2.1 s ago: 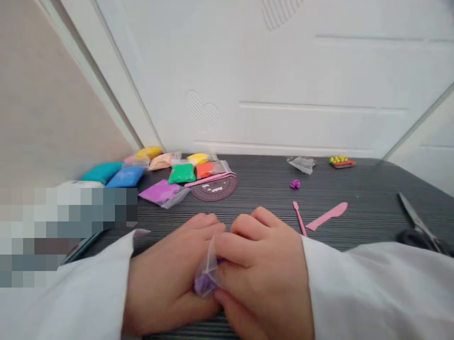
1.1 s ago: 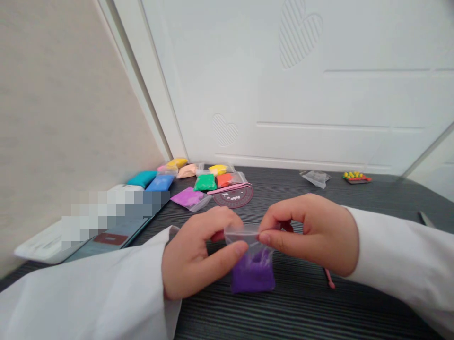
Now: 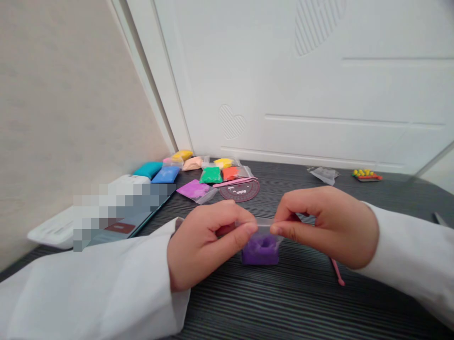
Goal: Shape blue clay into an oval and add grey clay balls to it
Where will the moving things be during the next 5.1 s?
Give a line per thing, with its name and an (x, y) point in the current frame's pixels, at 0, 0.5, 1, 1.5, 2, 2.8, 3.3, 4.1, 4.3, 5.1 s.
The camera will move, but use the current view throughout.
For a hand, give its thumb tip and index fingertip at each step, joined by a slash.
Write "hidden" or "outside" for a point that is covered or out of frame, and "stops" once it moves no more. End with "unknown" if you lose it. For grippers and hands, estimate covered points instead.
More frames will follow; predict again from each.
bag of violet clay: (260, 246) (282, 178) (281, 182) stops
bag of magenta clay: (196, 191) (196, 191) (196, 191) (199, 192) (206, 208) (226, 219) (242, 270) (242, 271) (251, 266) (255, 246)
left hand: (255, 226)/(257, 243) (246, 207)/(253, 196) (263, 224)/(261, 196) (208, 201)/(217, 184) (215, 216)/(212, 211) (232, 246)/(243, 194) outside/(267, 217) outside/(267, 221) (251, 321)/(263, 215) (251, 234)/(254, 222)
right hand: (272, 226)/(282, 236) (297, 180)/(290, 181) (262, 235)/(259, 229) (264, 237)/(263, 237) (261, 241)/(261, 240) (266, 226)/(262, 225) (261, 261)/(255, 277) (262, 270)/(246, 278) (267, 257)/(255, 269) (265, 229)/(258, 227)

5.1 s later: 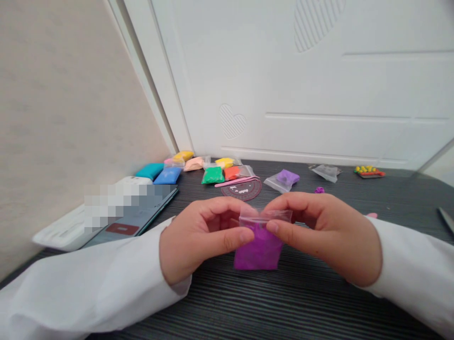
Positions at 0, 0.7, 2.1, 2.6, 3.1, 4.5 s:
bag of magenta clay: (260, 245) (243, 271) (251, 256) (253, 260) (255, 252) (257, 276)
pink plastic clay knife: (371, 216) (371, 216) (371, 216) (371, 216) (371, 216) (353, 221)
left hand: (256, 232)/(258, 221) (216, 306)/(283, 290) (246, 271)/(274, 270) (253, 274)/(271, 278) (249, 259)/(273, 264) (250, 293)/(277, 263)
right hand: (270, 227)/(262, 225) (276, 241)/(274, 223) (265, 239)/(264, 246) (269, 237)/(271, 247) (277, 226)/(273, 237) (383, 269)/(352, 267)

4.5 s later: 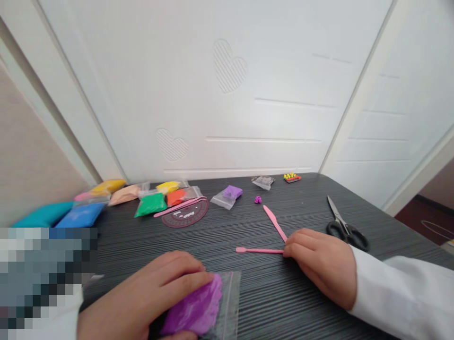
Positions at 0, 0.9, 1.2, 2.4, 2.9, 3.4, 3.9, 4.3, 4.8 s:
bag of magenta clay: (201, 307) hidden hidden (117, 223) stops
bag of blue clay: (82, 214) (82, 214) (82, 214) (101, 209) (196, 221) (223, 256) (223, 234) stops
thin pink sculpting stick: (266, 251) (304, 206) (302, 203) (294, 205) (298, 208) (302, 211) stops
pink plastic clay knife: (275, 223) (303, 201) (300, 197) (298, 200) (304, 206) stops
black-handled scissors: (343, 225) (315, 193) (332, 202) stops
right hand: (298, 255)/(283, 261) (313, 214)/(311, 210) (313, 209)/(311, 206) (302, 215)/(299, 212) (264, 224)/(257, 219) (235, 256)/(241, 264) (227, 255)/(235, 261) (224, 263)/(229, 268) (224, 266)/(231, 271)

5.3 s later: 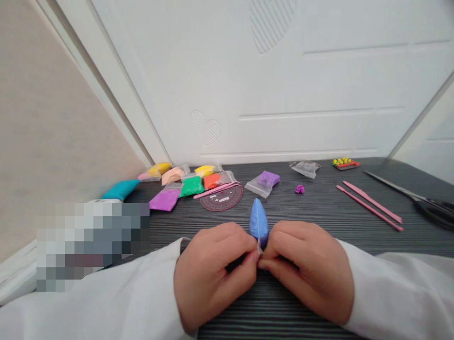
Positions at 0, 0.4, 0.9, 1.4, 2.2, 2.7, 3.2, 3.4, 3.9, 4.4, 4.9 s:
left hand: (252, 251)/(258, 266) (249, 249)/(256, 270) (259, 249)/(252, 262) (249, 248)/(245, 270) (256, 254)/(257, 261) (255, 253)/(263, 255) (260, 250)/(260, 260) (258, 250)/(258, 261) (259, 257)/(254, 260) (254, 252)/(250, 267) (252, 256)/(244, 275)
right hand: (263, 261)/(271, 268) (269, 256)/(275, 266) (268, 257)/(269, 265) (268, 258)/(271, 264) (263, 264)/(269, 276) (270, 249)/(277, 263) (265, 258)/(267, 271) (264, 260)/(269, 273) (264, 265)/(264, 273) (265, 263)/(271, 275) (265, 258)/(274, 271)

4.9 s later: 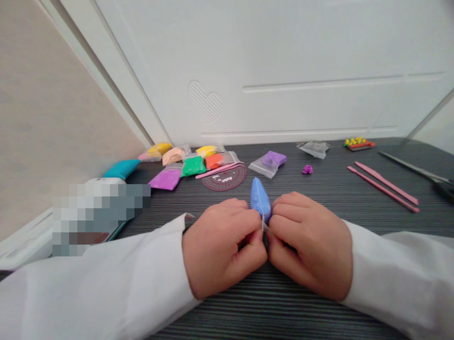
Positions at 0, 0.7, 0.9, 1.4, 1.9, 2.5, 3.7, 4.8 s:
bag of blue clay: (260, 201) (262, 212) (258, 224) (254, 223) (259, 232) (239, 225) (265, 196) (248, 220)
left hand: (256, 233)/(248, 251) (271, 240)/(271, 191) (274, 246)/(269, 203) (269, 247)/(266, 210) (257, 238)/(269, 217) (258, 230)/(244, 229) (266, 212)/(272, 198) (261, 236)/(260, 222)
right hand: (269, 235)/(278, 247) (280, 218)/(302, 236) (280, 228)/(303, 241) (280, 220)/(291, 230) (277, 217)/(272, 226) (278, 211)/(269, 219) (268, 209)/(275, 209) (272, 227)/(257, 228)

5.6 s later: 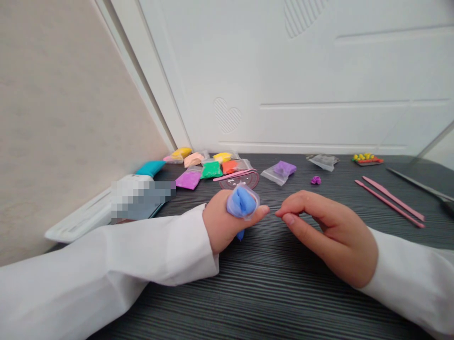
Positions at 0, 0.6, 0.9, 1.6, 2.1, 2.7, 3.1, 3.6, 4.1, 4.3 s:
bag of blue clay: (242, 205) (266, 200) (274, 198) (275, 212) (275, 208) (283, 207) (290, 210) (293, 212) (278, 202) (272, 204)
left hand: (270, 209)/(244, 220) (268, 214)/(278, 205) (278, 215)/(269, 202) (271, 222)/(275, 220) (273, 207)/(271, 219) (274, 204)/(266, 197) (278, 213)/(278, 207) (281, 221)/(284, 209) (279, 220)/(270, 202) (270, 218)/(268, 195)
right hand: (287, 217)/(278, 221) (278, 209)/(273, 203) (278, 211)/(273, 207) (272, 223)/(279, 225) (279, 205)/(285, 222) (277, 213)/(278, 202) (287, 240)/(268, 198) (278, 223)/(278, 218) (276, 217)/(278, 196) (285, 220)/(279, 186)

